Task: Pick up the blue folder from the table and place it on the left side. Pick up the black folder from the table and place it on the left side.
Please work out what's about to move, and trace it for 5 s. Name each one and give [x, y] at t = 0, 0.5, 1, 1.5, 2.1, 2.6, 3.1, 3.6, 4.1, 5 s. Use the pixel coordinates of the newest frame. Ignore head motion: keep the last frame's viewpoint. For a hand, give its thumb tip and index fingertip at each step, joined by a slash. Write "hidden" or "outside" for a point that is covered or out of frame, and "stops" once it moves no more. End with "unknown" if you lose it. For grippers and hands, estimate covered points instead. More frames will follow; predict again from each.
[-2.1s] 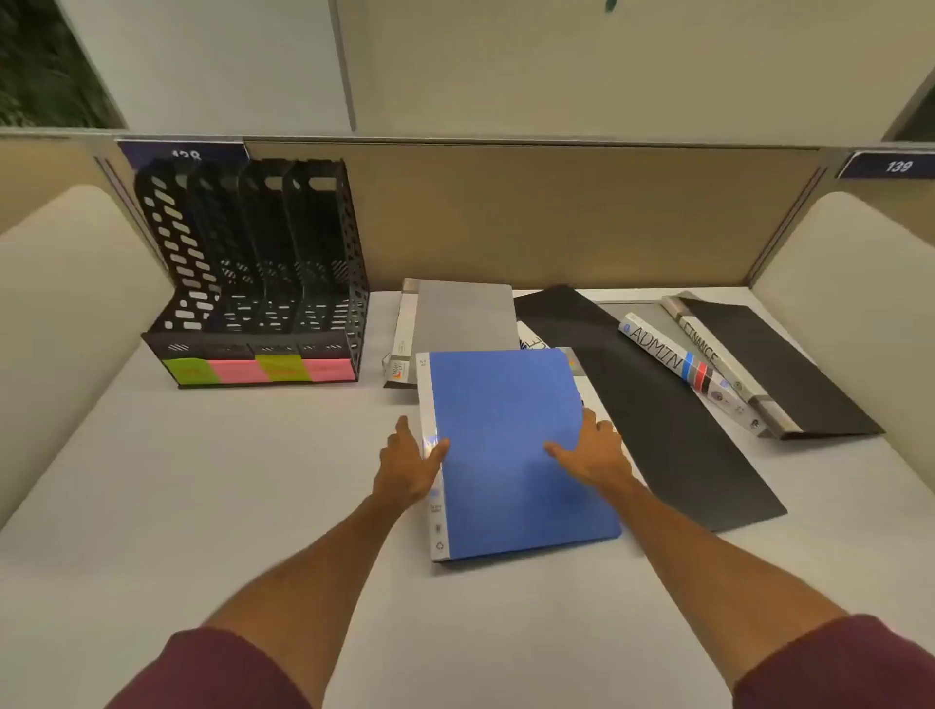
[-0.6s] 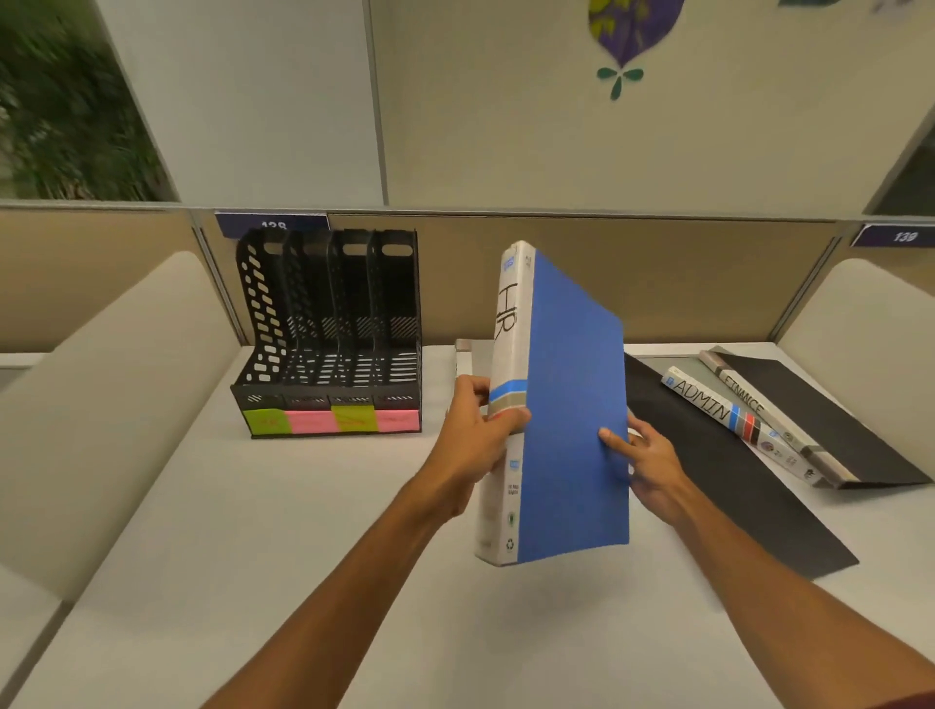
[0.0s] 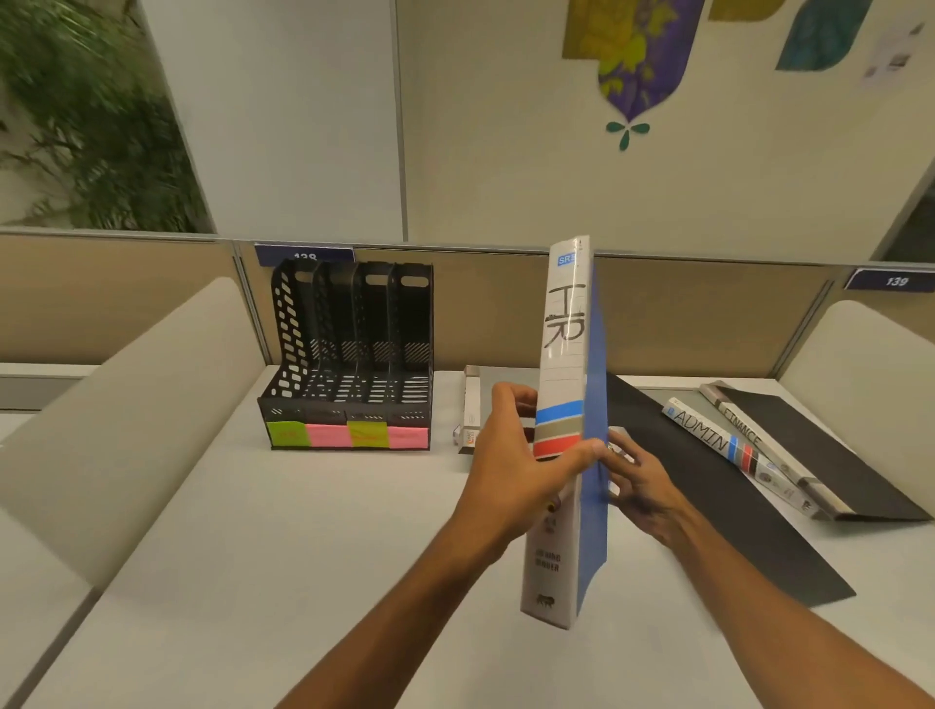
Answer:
blue HR folder: [573, 431] [524, 496] [420, 561] [319, 596] [295, 614] [232, 598] stops
black SPORTS folder: [738, 515] [738, 515] [738, 515] [738, 515] [738, 515] [738, 515] [738, 515] [738, 515] [738, 515] [707, 519]
left hand: [599, 432]/[544, 388] [480, 505]/[455, 488] [315, 573]/[315, 570] [175, 603]/[175, 601] [153, 612]/[147, 597] [291, 587]/[267, 545] [483, 570]/[453, 522] [569, 531]/[537, 489] [629, 506]/[594, 478] [680, 509]/[651, 504]
right hand: [593, 448]/[594, 432] [580, 525]/[601, 510] [460, 588]/[493, 562] [327, 622]/[361, 589] [298, 633]/[329, 615] [375, 598]/[414, 565] [532, 570]/[558, 539] [612, 546]/[640, 530] [697, 518]/[724, 507] [756, 521]/[790, 521]

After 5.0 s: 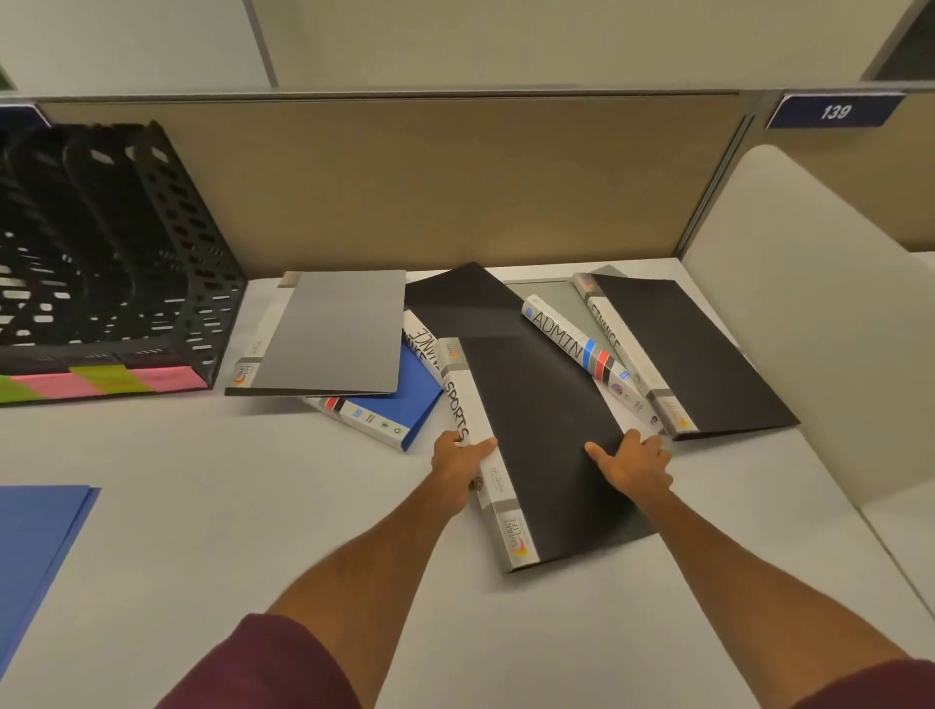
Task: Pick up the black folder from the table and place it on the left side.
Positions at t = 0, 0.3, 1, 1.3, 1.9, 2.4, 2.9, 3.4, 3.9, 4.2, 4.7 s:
black SPORTS folder: [544, 441] [531, 447] [451, 375] [401, 384] [359, 415] [274, 539] [208, 579] [211, 587] [193, 598] [175, 576] [175, 576]
left hand: [491, 443]/[467, 437] [473, 438]/[458, 427] [357, 389]/[334, 353] [236, 461]/[222, 383] [161, 503]/[158, 434] [98, 588]/[109, 556] [37, 633]/[45, 614] [32, 637]/[42, 601] [119, 610]/[100, 571] [233, 566]/[200, 520] [355, 503]/[319, 446]
right hand: [588, 445]/[632, 440] [580, 446]/[624, 450] [490, 399]/[525, 390] [437, 416]/[470, 399] [419, 459]/[444, 440] [322, 574]/[369, 537] [248, 612]/[288, 576] [230, 631]/[273, 601] [276, 579]/[335, 541] [343, 550]/[394, 505] [436, 506]/[485, 469]

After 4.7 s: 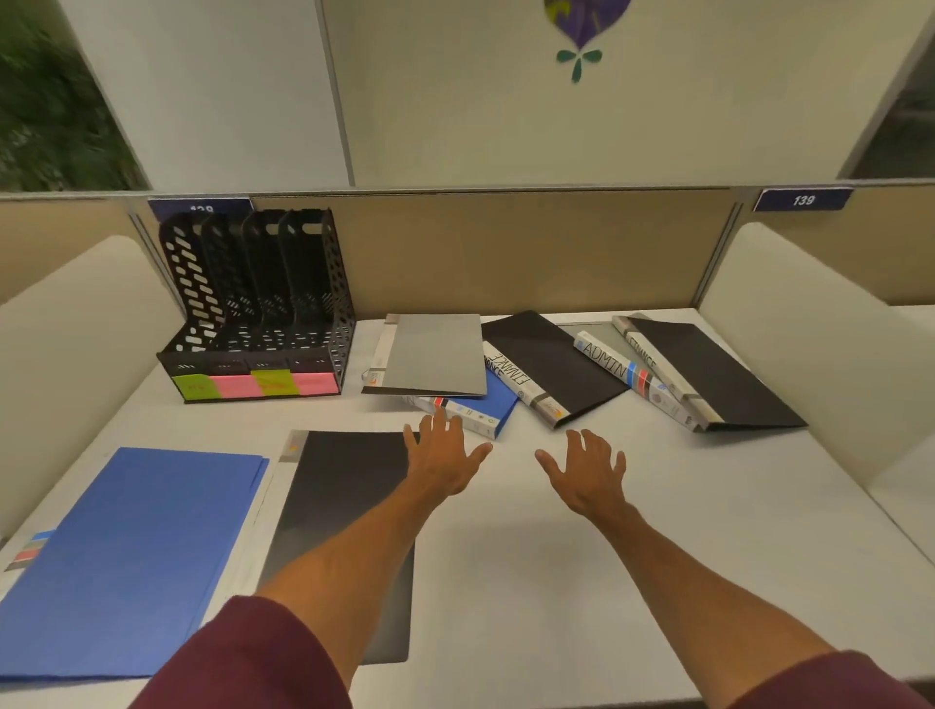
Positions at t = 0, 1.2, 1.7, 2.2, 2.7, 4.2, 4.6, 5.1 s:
black FINANCE folder: [548, 365] [546, 363] [547, 363] [549, 369] [575, 400] [576, 375] [578, 390] [543, 494]
left hand: [488, 442]/[455, 411] [544, 388]/[519, 394] [546, 389]/[529, 396] [526, 392]/[517, 394] [530, 413]/[519, 411] [601, 393]/[552, 335] [592, 409]/[544, 354] [499, 497]/[471, 474]
right hand: [542, 449]/[570, 433] [585, 386]/[601, 372] [584, 388]/[598, 378] [597, 381]/[619, 377] [621, 417]/[654, 423] [614, 392]/[620, 380] [615, 405]/[625, 393] [590, 497]/[610, 478]

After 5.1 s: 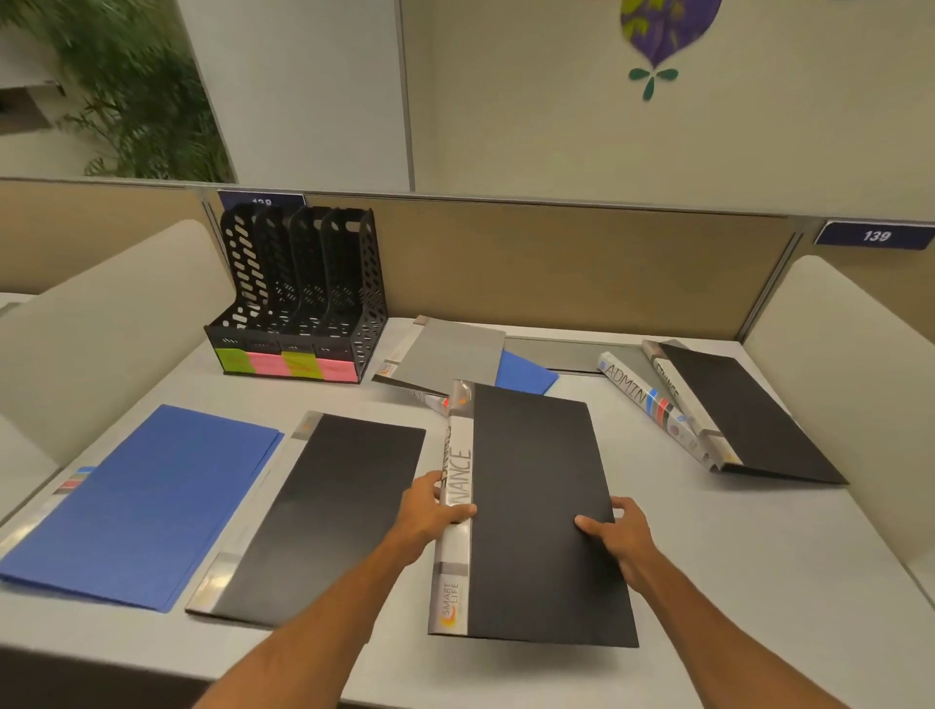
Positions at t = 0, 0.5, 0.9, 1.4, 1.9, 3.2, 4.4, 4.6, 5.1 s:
black FINANCE folder: [526, 509] [495, 541] [491, 559] [494, 550] [502, 541] [467, 494] stops
black FINANCE folder: [739, 412] [739, 412] [739, 412] [739, 412] [739, 412] [739, 412] [726, 424] [723, 421] [690, 366]
left hand: [476, 503]/[456, 476] [437, 538]/[424, 509] [431, 553]/[411, 522] [434, 546]/[422, 520] [445, 534]/[428, 514] [633, 419]/[598, 390] [693, 413]/[671, 407] [687, 406]/[667, 403] [688, 361]/[656, 339]
right hand: [574, 519]/[602, 504] [538, 553]/[569, 537] [535, 567]/[569, 552] [538, 561]/[571, 547] [542, 550]/[573, 540] [713, 451]/[743, 457] [762, 445]/[804, 460] [763, 442]/[787, 460] [714, 393]/[724, 403]

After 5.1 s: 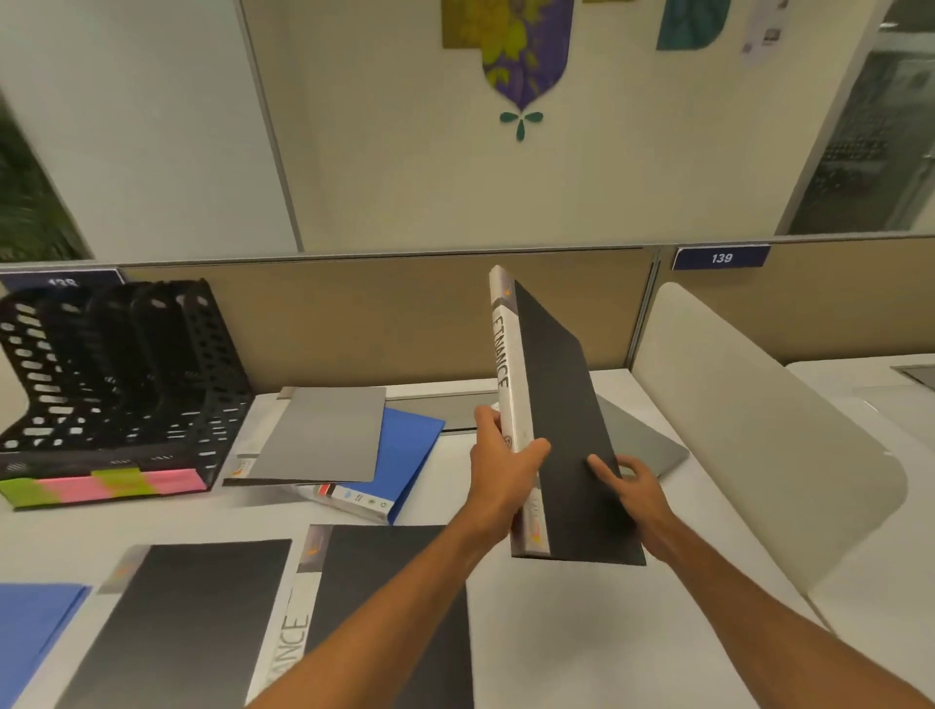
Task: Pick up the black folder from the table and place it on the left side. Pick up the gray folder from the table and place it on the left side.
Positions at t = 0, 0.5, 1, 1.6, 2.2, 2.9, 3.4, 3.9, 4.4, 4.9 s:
black FINANCE folder: [562, 427] [499, 422] [481, 502] [418, 658] [382, 668] [343, 616] stops
gray ADMIN ring binder: [631, 439] [631, 439] [631, 439] [631, 439] [631, 439] [631, 439] [631, 439] [631, 439] [586, 441] [589, 446]
left hand: [547, 435]/[511, 413] [488, 507]/[437, 448] [434, 545]/[382, 512] [304, 701]/[300, 681] [266, 700]/[260, 680] [305, 637]/[285, 599] [424, 539]/[395, 502] [533, 464]/[495, 455] [561, 439]/[539, 456] [551, 445]/[533, 448]
right hand: [589, 456]/[606, 458] [510, 464]/[522, 448] [504, 534]/[537, 517] [453, 700]/[501, 662] outside/[460, 679] [428, 638]/[477, 612] [514, 540]/[550, 517] [602, 444]/[626, 431] [624, 436]/[652, 433] [623, 448]/[647, 459]

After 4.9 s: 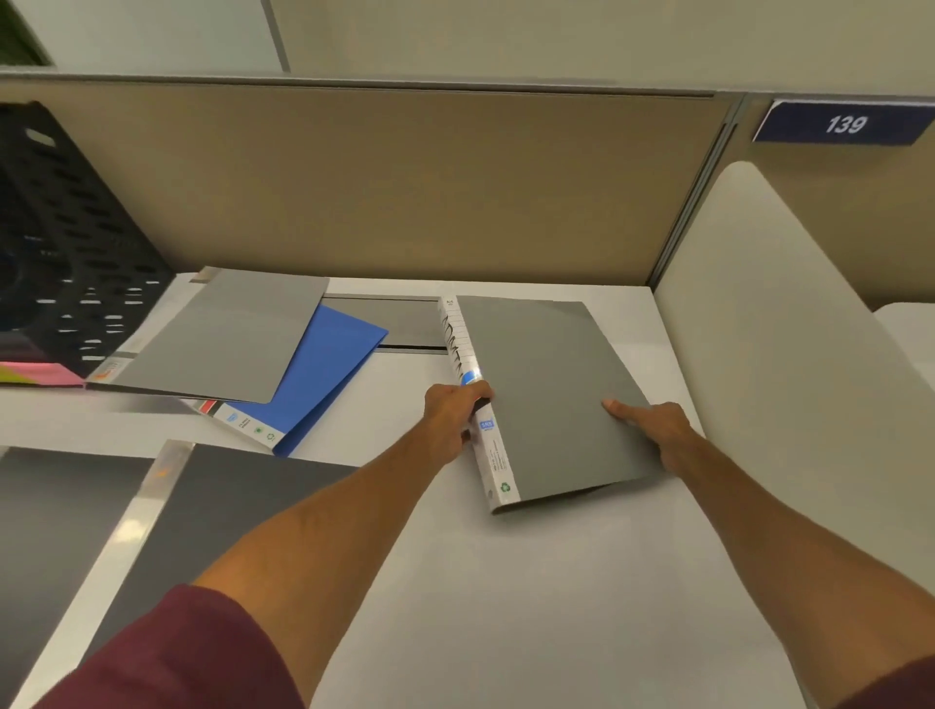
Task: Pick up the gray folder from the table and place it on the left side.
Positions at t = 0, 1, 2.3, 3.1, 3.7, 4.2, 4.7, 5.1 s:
gray ADMIN ring binder: [552, 398] [446, 435] [480, 611] [478, 587] [478, 587] [478, 587] hidden hidden
left hand: [493, 394]/[474, 391] [189, 701]/[151, 502] [345, 649]/[346, 644] [223, 568]/[196, 516] outside [47, 332]/[47, 334] [126, 326]/[122, 338] [129, 333]/[124, 341]
right hand: [602, 403]/[636, 417] [505, 493]/[504, 475] outside [377, 594]/[439, 556] [149, 450]/[231, 420] [192, 356]/[262, 351] [252, 344]/[305, 346] [251, 337]/[298, 344]

